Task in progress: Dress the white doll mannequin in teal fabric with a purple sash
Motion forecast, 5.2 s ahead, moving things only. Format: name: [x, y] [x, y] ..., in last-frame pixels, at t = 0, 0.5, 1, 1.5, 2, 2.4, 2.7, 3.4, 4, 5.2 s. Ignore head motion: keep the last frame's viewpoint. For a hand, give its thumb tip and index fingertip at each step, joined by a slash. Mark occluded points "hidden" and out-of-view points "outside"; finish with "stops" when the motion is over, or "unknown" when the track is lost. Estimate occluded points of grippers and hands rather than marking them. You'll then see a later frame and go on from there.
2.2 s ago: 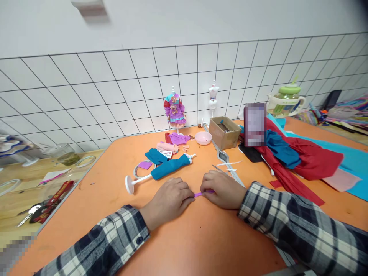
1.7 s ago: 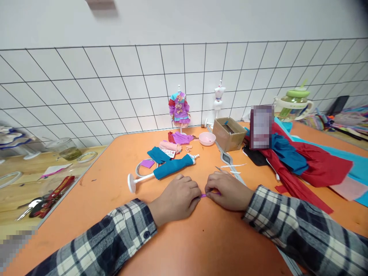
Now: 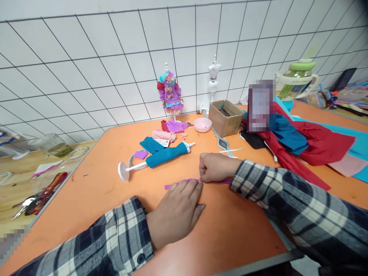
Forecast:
left hand: [203, 206]/[203, 186] [200, 203]/[199, 186] [207, 211]/[201, 183] [209, 211]/[201, 183] [209, 213]/[200, 184] [207, 218]/[194, 187] [208, 218]/[197, 185] [194, 188]/[190, 190] [195, 184]/[195, 190] [193, 185]/[194, 191]
right hand: [203, 179]/[204, 178] [208, 172]/[210, 174] [210, 181]/[211, 184] [209, 182]/[207, 184] [214, 187]/[213, 189] [212, 180]/[210, 180] [209, 182]/[210, 185] [213, 182]/[209, 180] [211, 185]/[210, 183] [214, 184]/[211, 186]

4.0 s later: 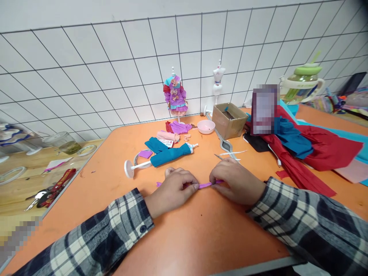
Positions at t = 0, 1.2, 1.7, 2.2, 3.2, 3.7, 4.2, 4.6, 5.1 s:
purple fabric strip: [199, 186] [199, 187] [199, 183] [197, 179] stops
left hand: [198, 184]/[198, 190] [196, 185]/[197, 191] [199, 183]/[200, 182] [196, 179]/[195, 180] [194, 177]/[196, 182] [191, 175]/[194, 179] [192, 176]/[194, 179] [192, 177]/[194, 180] [189, 176]/[193, 181]
right hand: [214, 185]/[212, 184] [217, 185]/[214, 187] [213, 179]/[211, 180] [216, 177]/[214, 179] [212, 170]/[209, 171] [209, 174]/[209, 176] [212, 174]/[213, 176] [217, 178]/[215, 179] [220, 180]/[215, 182]

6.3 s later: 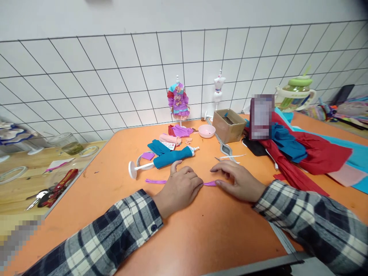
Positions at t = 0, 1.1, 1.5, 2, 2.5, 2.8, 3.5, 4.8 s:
purple fabric strip: [184, 183] [188, 181] [189, 176] [191, 180] [190, 181] [189, 180] [193, 184] [196, 184]
left hand: [201, 184]/[202, 187] [201, 182]/[200, 183] [198, 174]/[199, 181] [201, 178]/[203, 185] [201, 180]/[203, 185] [200, 179]/[202, 185] [206, 184]/[205, 192] [207, 183]/[208, 189]
right hand: [216, 184]/[211, 173] [212, 176]/[210, 178] [209, 174]/[205, 166] [204, 177]/[200, 176] [207, 172]/[203, 172] [215, 174]/[209, 168] [211, 179]/[206, 177] [208, 178]/[205, 180]

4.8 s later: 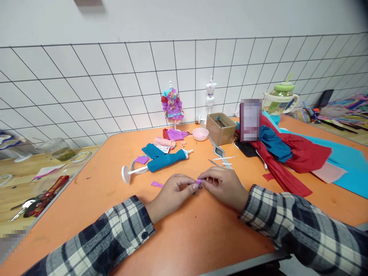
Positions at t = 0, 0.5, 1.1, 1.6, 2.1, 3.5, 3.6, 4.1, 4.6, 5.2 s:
purple fabric strip: [189, 186] [189, 185] [186, 184] [188, 184] [187, 185] [175, 185] [175, 185] [167, 188] stops
left hand: [200, 185]/[200, 191] [202, 181]/[196, 168] [198, 181]/[197, 184] [199, 184]/[197, 188] [199, 184]/[201, 180] [194, 180]/[193, 184] [193, 180]/[193, 185] [186, 183]/[188, 183] [188, 185]/[189, 177] [186, 187]/[186, 189]
right hand: [201, 180]/[198, 182] [198, 176]/[196, 176] [203, 176]/[197, 171] [201, 178]/[200, 179] [200, 180]/[198, 181] [229, 147]/[223, 147] [227, 148]/[222, 148] [229, 159]/[235, 165] [229, 165]/[230, 167] [222, 158]/[223, 161]

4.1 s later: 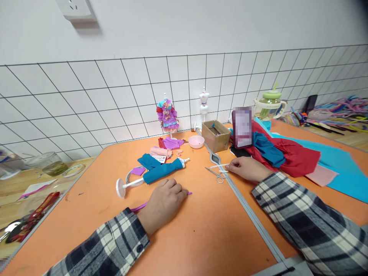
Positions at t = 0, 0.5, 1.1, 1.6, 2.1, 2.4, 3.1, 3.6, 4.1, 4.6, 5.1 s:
purple fabric strip: [164, 201] [166, 201] [166, 202] [174, 204] [176, 204] [178, 204] [178, 205] [178, 205] [179, 204] [180, 204] [193, 200]
small metal scissors: [216, 174] [216, 174] [213, 167] [211, 170] stops
left hand: [184, 194]/[185, 194] [186, 196]/[186, 187] [184, 198]/[184, 201] [185, 199]/[185, 199] [186, 199]/[189, 201] [189, 199]/[195, 201] [189, 200]/[195, 202] [189, 200]/[194, 202] [196, 205]/[198, 201] [193, 204]/[196, 202] [192, 204]/[200, 199]
right hand: [226, 166]/[232, 172] [226, 173]/[227, 175] [218, 166]/[220, 169] [205, 189]/[205, 157] [202, 190]/[193, 169] [206, 193]/[196, 187] [205, 197]/[198, 197] [205, 197]/[199, 199] [206, 198]/[199, 200] [205, 191]/[204, 191] [199, 198]/[200, 201]

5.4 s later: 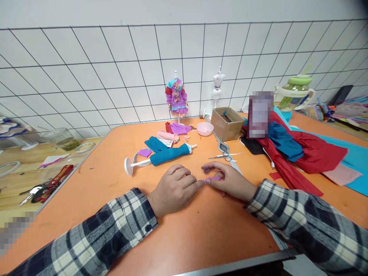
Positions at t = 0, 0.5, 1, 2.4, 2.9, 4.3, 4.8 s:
purple fabric strip: [204, 181] [206, 183] [208, 183] [202, 163] [207, 162] [202, 170] [201, 171]
left hand: [197, 186]/[206, 182] [198, 187]/[204, 184] [198, 186]/[210, 183] [204, 167]/[201, 169] [205, 168]/[204, 170] [204, 168]/[203, 170] [204, 167]/[204, 166]
right hand: [205, 181]/[203, 174] [205, 180]/[208, 189] [209, 182]/[208, 186] [217, 163]/[209, 155] [206, 163]/[206, 164] [209, 168]/[201, 167] [211, 166]/[202, 161]

